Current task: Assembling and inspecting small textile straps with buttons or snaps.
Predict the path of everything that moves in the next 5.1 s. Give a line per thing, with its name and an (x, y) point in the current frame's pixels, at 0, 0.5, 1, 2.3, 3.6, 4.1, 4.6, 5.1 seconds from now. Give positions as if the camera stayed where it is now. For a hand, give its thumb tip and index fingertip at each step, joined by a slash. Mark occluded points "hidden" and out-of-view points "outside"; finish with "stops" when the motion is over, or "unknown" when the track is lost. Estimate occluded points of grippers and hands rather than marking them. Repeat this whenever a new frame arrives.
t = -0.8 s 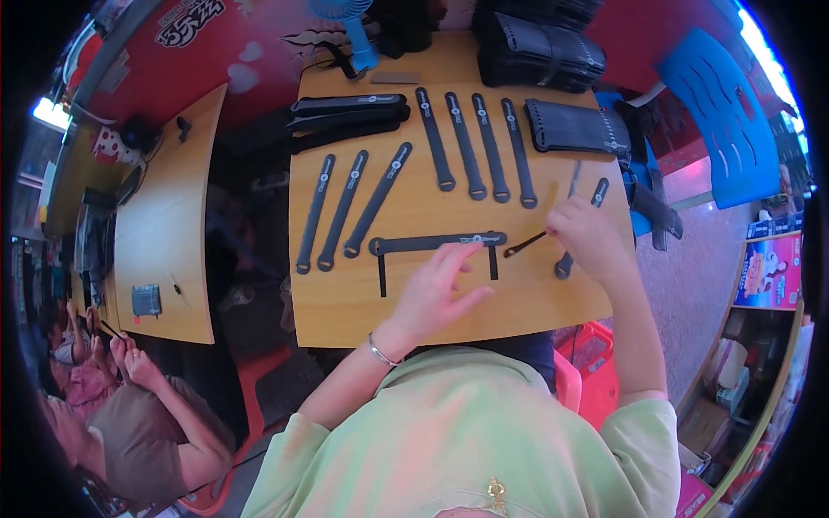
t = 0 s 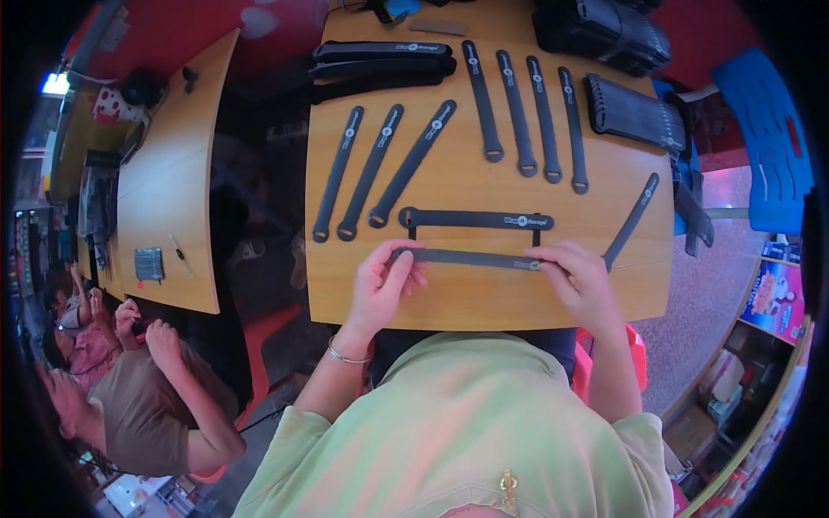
dark gray strap with white logo: (469, 258) (474, 239) (476, 229) stops
left hand: (415, 257)/(423, 242) (403, 233)/(411, 220) (403, 224)/(402, 218) stops
right hand: (548, 266)/(538, 252) (553, 239)/(550, 225) (557, 231)/(558, 220) unknown

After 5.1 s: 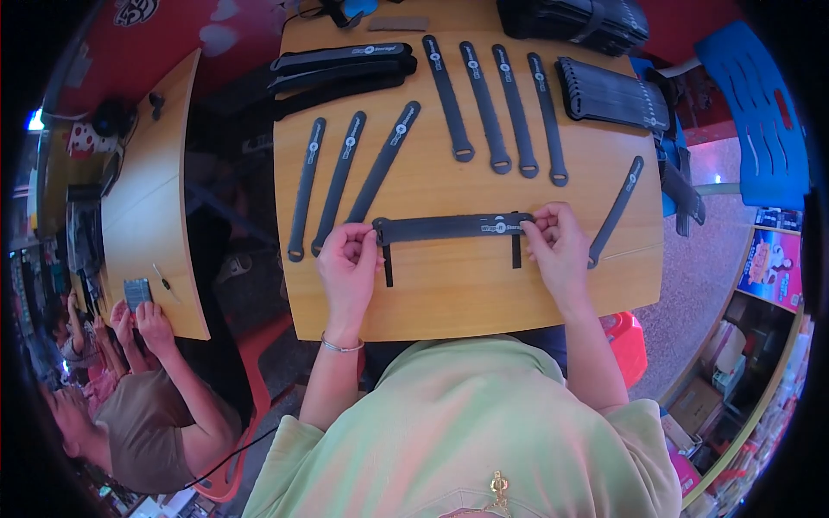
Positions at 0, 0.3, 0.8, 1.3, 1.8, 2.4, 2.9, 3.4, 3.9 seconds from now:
left hand: (375, 230)/(373, 227) (375, 230)/(373, 227) (374, 231)/(373, 227) (374, 230)/(372, 228) (376, 231)/(373, 226) (377, 230)/(373, 226) (375, 235)/(370, 230) (440, 267)/(433, 225) (470, 278)/(470, 238)
right hand: (530, 221)/(542, 214) (529, 222)/(542, 215) (532, 224)/(544, 213) (530, 224)/(542, 212) (532, 223)/(542, 211) (531, 223)/(541, 213) (533, 219)/(536, 213) (527, 246)/(525, 226) (621, 204)/(644, 182)

